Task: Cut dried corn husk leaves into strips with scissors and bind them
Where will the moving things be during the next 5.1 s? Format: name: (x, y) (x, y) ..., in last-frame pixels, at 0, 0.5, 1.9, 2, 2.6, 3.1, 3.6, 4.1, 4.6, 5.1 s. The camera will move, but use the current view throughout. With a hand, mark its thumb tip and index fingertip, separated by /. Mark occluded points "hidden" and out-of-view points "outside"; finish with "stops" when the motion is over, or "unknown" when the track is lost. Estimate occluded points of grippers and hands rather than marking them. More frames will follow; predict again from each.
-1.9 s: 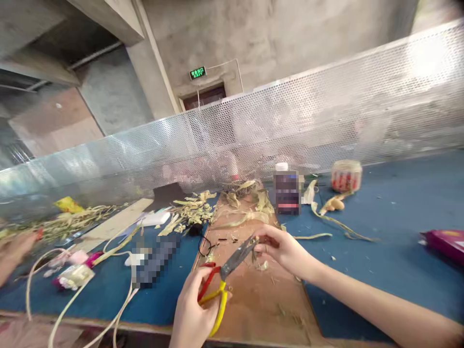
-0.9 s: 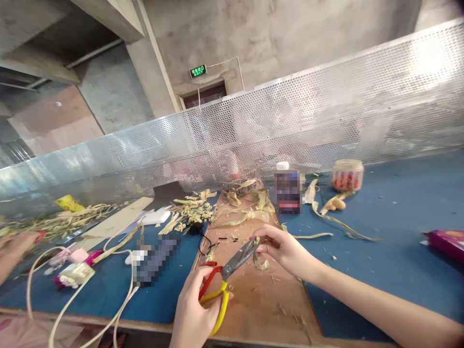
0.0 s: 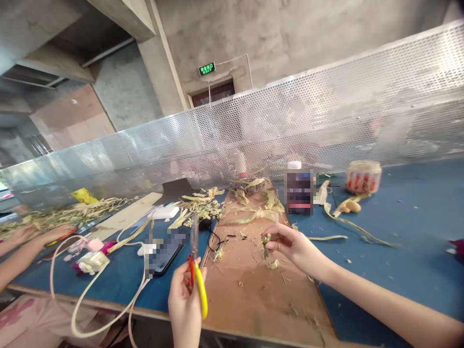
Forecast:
scissors with red and yellow handles: (194, 258) (206, 255) (233, 267) (233, 267) (233, 267) (233, 267) (230, 265) (235, 268) stops
left hand: (203, 270)/(196, 262) (212, 268)/(202, 259) (229, 282)/(225, 267) (229, 282)/(225, 268) (228, 282)/(227, 268) (229, 282)/(227, 268) (228, 282)/(220, 265) (237, 290)/(224, 262) (236, 285)/(228, 266) (234, 284)/(230, 267)
right hand: (266, 243)/(265, 239) (267, 241)/(266, 237) (268, 241)/(268, 237) (269, 241)/(267, 236) (269, 242)/(273, 240) (268, 244)/(273, 241) (269, 245)/(273, 243) stops

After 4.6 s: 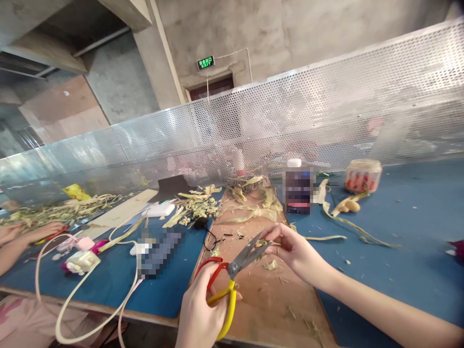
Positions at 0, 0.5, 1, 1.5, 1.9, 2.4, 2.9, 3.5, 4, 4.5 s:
scissors with red and yellow handles: (232, 270) (233, 270) (233, 271) (233, 271) (234, 271) (222, 266) (222, 265) (233, 269) stops
left hand: (231, 288)/(224, 268) (230, 287)/(226, 269) (231, 288)/(228, 270) (230, 288)/(227, 273) (230, 289)/(231, 277) (228, 284)/(220, 271) (228, 286)/(216, 266) (234, 290)/(223, 270) (236, 291)/(226, 272) (234, 287)/(227, 273)
right hand: (266, 246)/(273, 244) (267, 247)/(273, 246) (267, 246)/(270, 241) (267, 245)/(269, 238) (266, 245)/(270, 239) (267, 244)/(269, 232) (267, 241)/(268, 234) (269, 241)/(267, 235) (270, 241)/(268, 236) (269, 241)/(271, 237)

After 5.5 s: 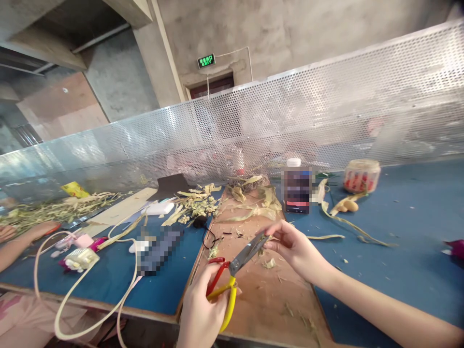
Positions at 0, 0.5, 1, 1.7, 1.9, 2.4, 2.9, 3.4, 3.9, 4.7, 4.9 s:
scissors with red and yellow handles: (233, 268) (233, 267) (195, 264) (234, 264) (230, 264) (240, 265) (243, 268) stops
left hand: (231, 287)/(227, 273) (232, 284)/(229, 274) (206, 275)/(200, 262) (235, 281)/(223, 262) (238, 285)/(221, 260) (242, 306)/(227, 257) (247, 292)/(232, 267) (248, 286)/(231, 267) (247, 287)/(231, 268) (249, 286)/(235, 275) (249, 287)/(234, 275)
right hand: (266, 242)/(270, 238) (265, 244)/(269, 240) (265, 242)/(267, 234) (266, 242)/(262, 239) (265, 243)/(261, 239) (268, 242)/(262, 239) (269, 244)/(266, 240) (269, 243)/(266, 241) (269, 243)/(267, 241) (269, 242)/(269, 241) (269, 242)/(271, 242)

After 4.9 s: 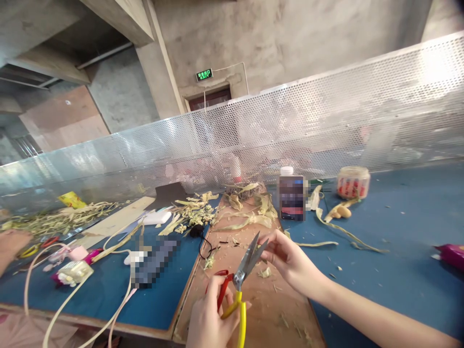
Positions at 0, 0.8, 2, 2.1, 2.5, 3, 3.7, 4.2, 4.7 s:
scissors with red and yellow handles: (238, 279) (238, 280) (239, 278) (239, 278) (240, 278) (227, 273) (217, 274) (222, 271) (216, 274)
left hand: (245, 298)/(230, 286) (246, 297)/(232, 287) (241, 296)/(231, 292) (241, 295)/(231, 291) (241, 295)/(232, 293) (226, 290)/(219, 284) (217, 300)/(200, 255) (213, 292)/(206, 261) (209, 298)/(201, 266)
right hand: (262, 251)/(265, 251) (261, 252)/(267, 254) (261, 251)/(267, 254) (261, 251)/(268, 254) (263, 252)/(267, 254) (263, 252)/(263, 253) (266, 244)/(260, 236) (271, 249)/(247, 244) (282, 241)/(252, 235)

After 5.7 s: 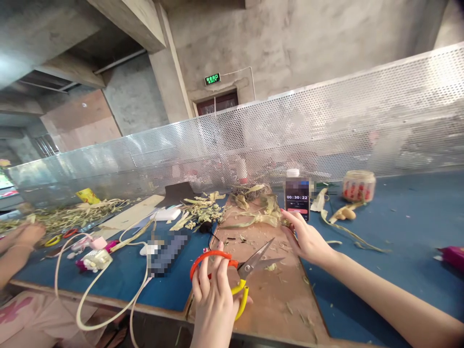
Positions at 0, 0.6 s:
scissors with red and yellow handles: (243, 271) (219, 276)
left hand: (235, 283)/(226, 258) (227, 278)/(216, 273)
right hand: (286, 229)/(282, 211) (277, 240)/(267, 224)

